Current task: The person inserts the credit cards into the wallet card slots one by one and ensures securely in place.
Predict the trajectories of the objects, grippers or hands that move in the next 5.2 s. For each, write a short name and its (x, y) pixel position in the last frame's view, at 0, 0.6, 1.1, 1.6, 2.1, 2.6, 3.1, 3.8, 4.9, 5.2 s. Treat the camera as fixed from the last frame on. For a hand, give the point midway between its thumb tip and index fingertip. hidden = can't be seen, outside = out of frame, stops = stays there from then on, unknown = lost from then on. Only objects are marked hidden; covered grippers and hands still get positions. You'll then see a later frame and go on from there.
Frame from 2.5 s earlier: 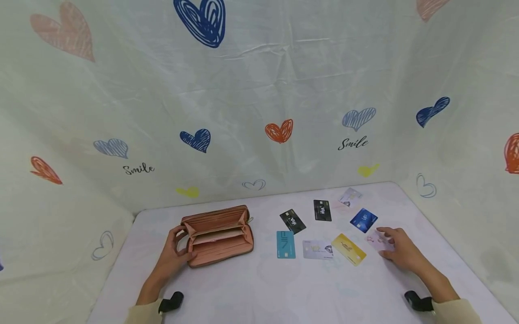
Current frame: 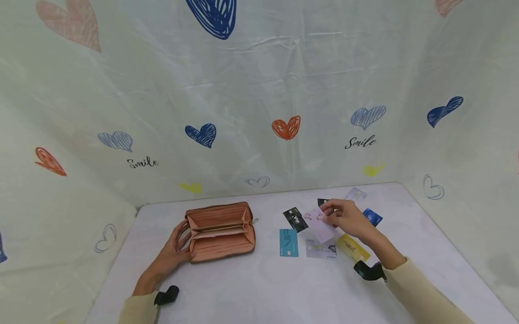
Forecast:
pale pink card: (319, 225) (285, 221) (255, 216) (230, 208) (213, 206) (210, 205) (204, 208) (203, 210) stops
right hand: (321, 217) (285, 212) (256, 209) (228, 202) (210, 203) (207, 202) (201, 206) (197, 209) (195, 213) (195, 214)

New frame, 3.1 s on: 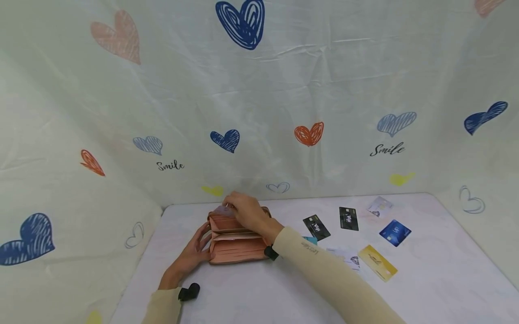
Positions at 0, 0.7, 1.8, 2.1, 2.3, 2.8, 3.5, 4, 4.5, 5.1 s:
right hand: (222, 208) (218, 212) (217, 215) (217, 216) (220, 213) (217, 218) (219, 219) (245, 223) (288, 229) (327, 233)

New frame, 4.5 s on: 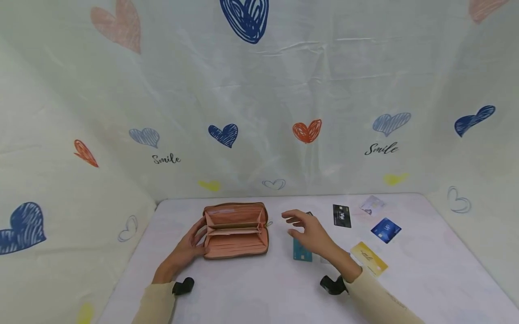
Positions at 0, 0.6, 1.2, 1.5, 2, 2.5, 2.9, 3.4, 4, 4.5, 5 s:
right hand: (283, 225) (321, 229) (348, 239) (360, 245) (374, 252) (381, 257) (376, 258) (372, 260) (371, 261) (375, 253) (371, 250)

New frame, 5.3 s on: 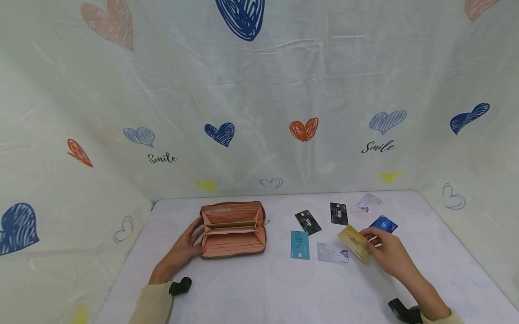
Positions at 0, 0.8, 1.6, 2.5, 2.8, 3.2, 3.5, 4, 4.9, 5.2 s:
gold card: (355, 243) (331, 225) (306, 212) (276, 204) (266, 203) (255, 202) (251, 200) (248, 198) (247, 203) (245, 204)
right hand: (361, 242) (338, 225) (312, 210) (279, 202) (268, 200) (258, 199) (253, 198) (251, 197) (246, 202) (245, 203)

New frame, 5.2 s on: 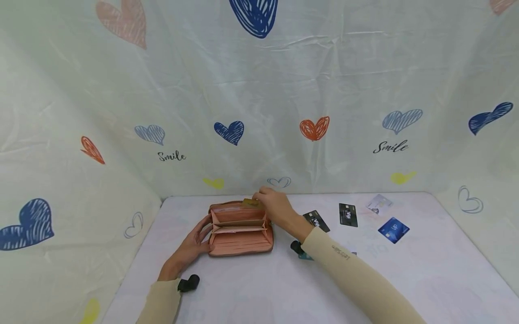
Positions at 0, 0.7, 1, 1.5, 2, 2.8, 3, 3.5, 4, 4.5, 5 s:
right hand: (253, 203) (251, 205) (252, 206) (250, 208) (250, 211) (268, 218) (287, 220) (324, 235) (336, 253) stops

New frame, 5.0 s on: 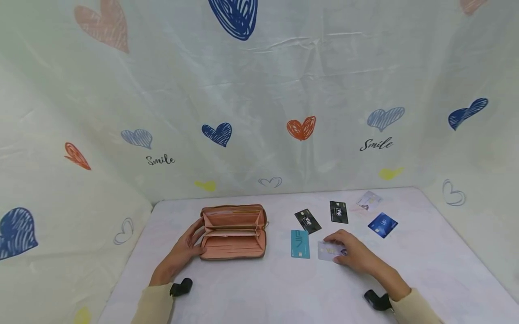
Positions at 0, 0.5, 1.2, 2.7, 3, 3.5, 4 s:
silver lavender card: (333, 251) (333, 252) (333, 254) (301, 230) (285, 221) (259, 210) (234, 208)
right hand: (327, 253) (327, 254) (329, 253) (304, 227) (288, 218) (261, 206) (235, 204)

